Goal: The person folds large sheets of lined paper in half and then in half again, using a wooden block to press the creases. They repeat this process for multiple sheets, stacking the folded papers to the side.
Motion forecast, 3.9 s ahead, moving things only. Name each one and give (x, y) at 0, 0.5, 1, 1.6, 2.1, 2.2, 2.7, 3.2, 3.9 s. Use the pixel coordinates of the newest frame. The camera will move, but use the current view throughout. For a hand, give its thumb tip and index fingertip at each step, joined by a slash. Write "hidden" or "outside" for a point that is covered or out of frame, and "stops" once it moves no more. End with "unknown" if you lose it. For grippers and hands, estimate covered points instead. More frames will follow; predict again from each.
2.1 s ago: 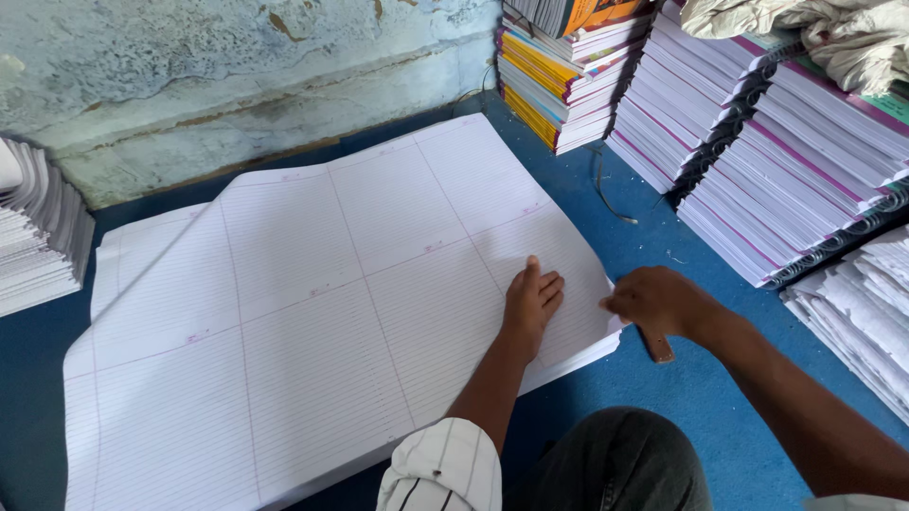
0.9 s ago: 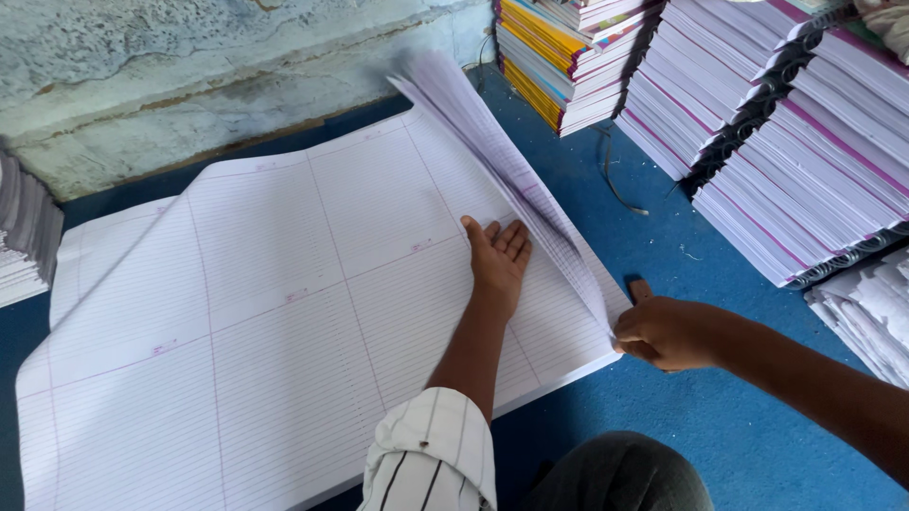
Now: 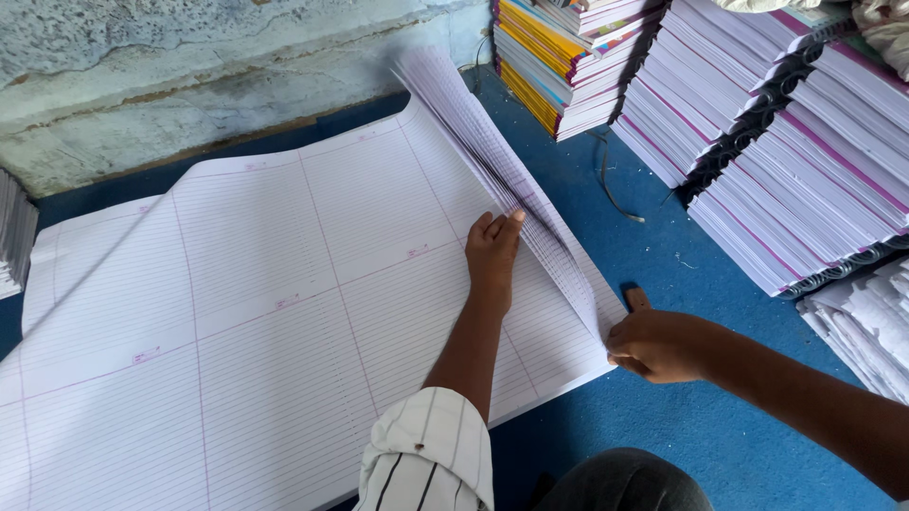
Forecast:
left hand: (523, 215)/(492, 218) (525, 217)/(491, 215) (525, 222)/(497, 211) (536, 222)/(526, 220) (537, 224)/(530, 218) (536, 224)/(530, 218) (529, 238)/(522, 213) (535, 222)/(530, 214) (523, 227)/(529, 236)
right hand: (613, 369)/(617, 364) (611, 369)/(610, 362) (612, 369)/(618, 367) (615, 371)/(619, 368) (615, 372)/(617, 369) (613, 371)/(616, 367) (614, 373)/(616, 366) (613, 373)/(610, 367) (617, 363)/(645, 345)

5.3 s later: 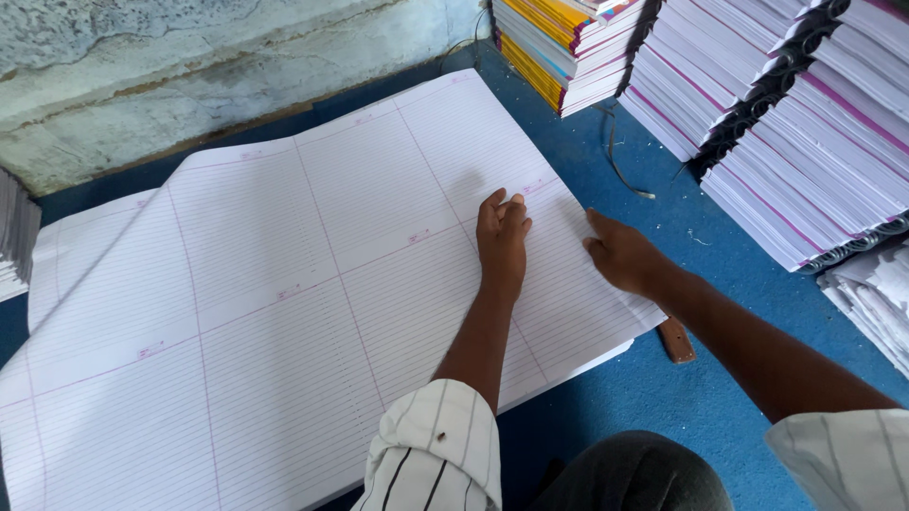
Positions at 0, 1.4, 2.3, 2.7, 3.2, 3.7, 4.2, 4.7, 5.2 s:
bunch of large lined paper sheets: (338, 275) (337, 280) (319, 286) (325, 285) (332, 280) (336, 278) (345, 276) stops
left hand: (519, 201)/(506, 190) (567, 358)/(592, 393) (281, 443)/(307, 422) outside/(155, 490) outside (11, 504)/(27, 510) (34, 438)/(40, 447) (17, 438)/(33, 453) (30, 437)/(46, 441)
right hand: (586, 241)/(592, 211) (613, 240)/(621, 236) (606, 250)/(618, 257) (607, 260)/(613, 261) (604, 254)/(609, 247) (588, 228)/(601, 239) (593, 217)/(582, 205) (588, 218)/(601, 224) (583, 208)/(595, 231)

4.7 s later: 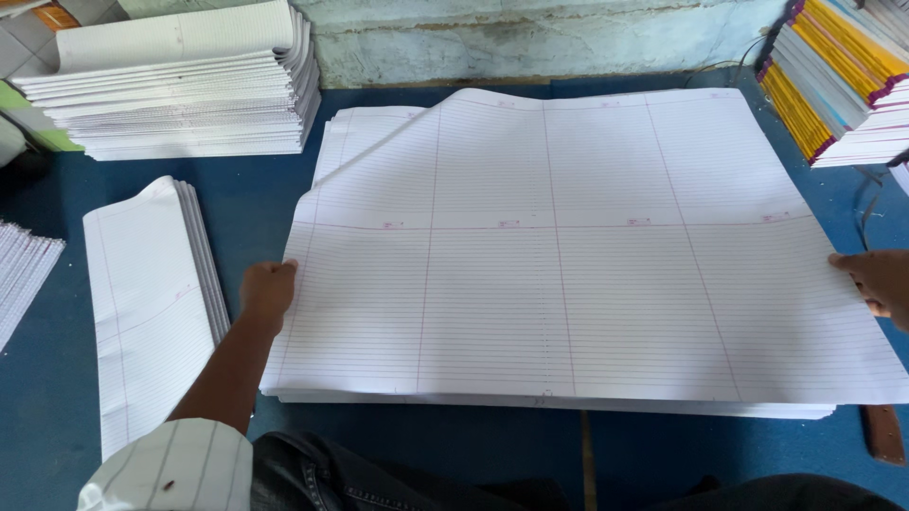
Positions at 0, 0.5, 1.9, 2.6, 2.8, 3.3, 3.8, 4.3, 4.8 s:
bunch of large lined paper sheets: (557, 231) (563, 232) (573, 234) (587, 233) (606, 234) (648, 229) (641, 230) (583, 235) (573, 235)
left hand: (294, 262)/(295, 278) (302, 265)/(304, 273) (309, 261)/(312, 266) (325, 261)/(321, 263) (341, 260)/(337, 266) (383, 255)/(380, 264) (407, 254)/(405, 260) (409, 255)/(408, 273) (407, 255)/(402, 274)
right hand: (828, 269)/(838, 281) (828, 256)/(829, 285) (846, 264)/(839, 275) (845, 264)/(847, 284) (864, 246)/(868, 265) (881, 163)/(894, 180) (770, 144)/(788, 159) (632, 184)/(645, 194) (564, 212)/(574, 221)

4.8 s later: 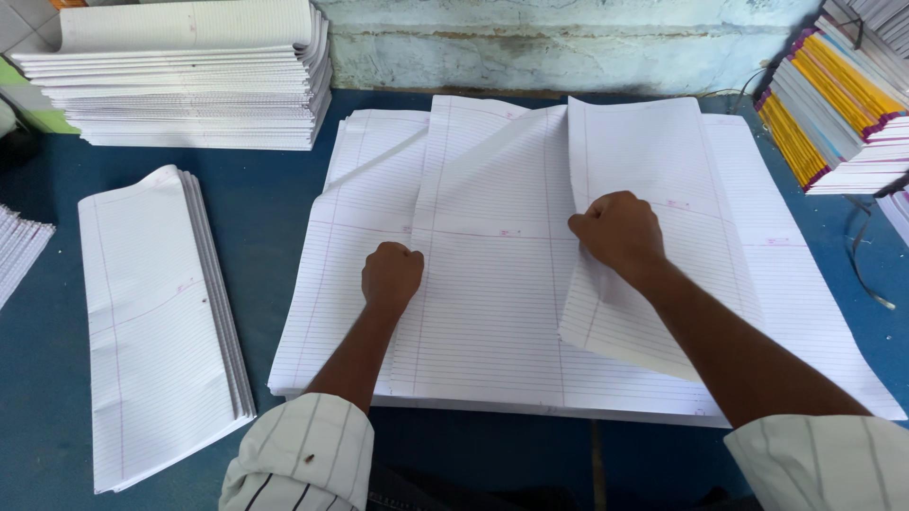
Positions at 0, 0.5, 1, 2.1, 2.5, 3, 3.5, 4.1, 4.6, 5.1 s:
bunch of large lined paper sheets: (582, 248) (586, 237) (572, 238) (571, 237) (555, 247) (550, 248) (546, 246) stops
left hand: (414, 258)/(408, 277) (423, 257)/(412, 273) (427, 261)/(430, 262) (454, 256)/(437, 259) (435, 258)/(424, 262) (424, 256)/(415, 261) (422, 256)/(412, 260) (414, 258)/(404, 242) (415, 262)/(409, 248) (418, 262)/(409, 249)
right hand: (576, 225)/(585, 235) (537, 244)/(547, 255) (492, 258)/(505, 270) (489, 267)/(503, 271) (629, 248)/(650, 222) (643, 268)/(664, 238) (636, 271)/(660, 238) (639, 265)/(660, 240) (649, 252)/(656, 228) (643, 257)/(654, 226)

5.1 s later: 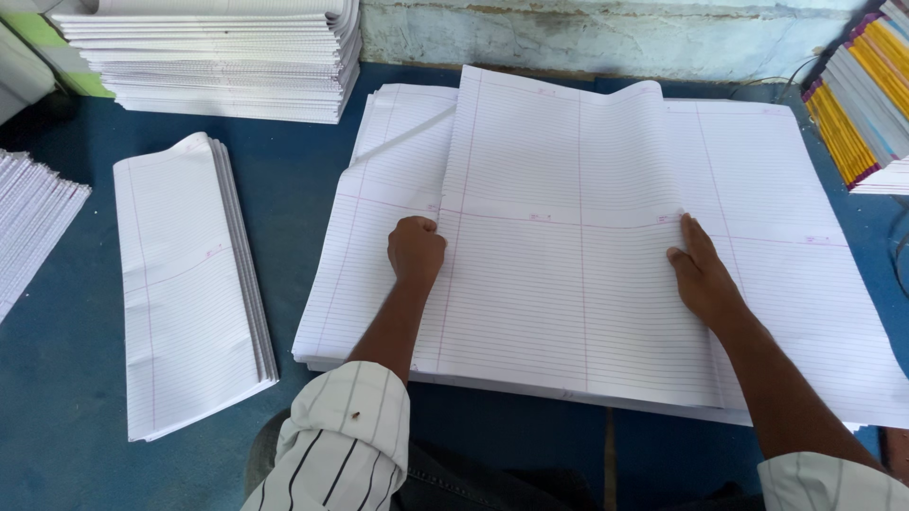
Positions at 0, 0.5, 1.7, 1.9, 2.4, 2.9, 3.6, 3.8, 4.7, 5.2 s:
left hand: (440, 241)/(432, 228) (439, 233)/(434, 228) (432, 233)/(426, 213) (437, 234)/(442, 213) (464, 234)/(459, 229) (515, 269)/(476, 214) (510, 262)/(549, 224) (529, 276)/(546, 226) (546, 288)/(542, 224) (543, 290)/(540, 224)
right hand: (672, 248)/(686, 216) (668, 252)/(683, 218) (654, 260)/(653, 233) (652, 260)/(649, 234) (653, 262)/(651, 235) (653, 264)/(650, 235) (653, 266)/(651, 238) (655, 263)/(655, 237) (843, 296)/(849, 299) (895, 394)/outside

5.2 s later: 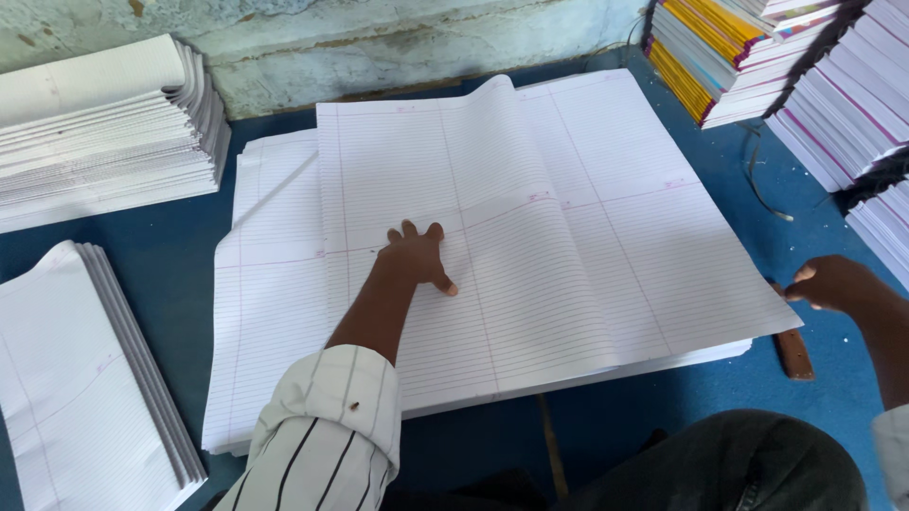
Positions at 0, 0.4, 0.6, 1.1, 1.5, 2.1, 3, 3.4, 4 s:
brown wooden block: (791, 343) (788, 342) (790, 342) (785, 242) (658, 185) (553, 232) (554, 214) (543, 190) (526, 155)
right hand: (781, 295)/(797, 287) (775, 333)/(797, 318) (768, 331)/(792, 321) (796, 258)/(806, 248) (676, 198)/(669, 173) (570, 241)/(558, 219) (574, 227)/(566, 206) (564, 203)/(559, 183) (552, 172)/(546, 152)

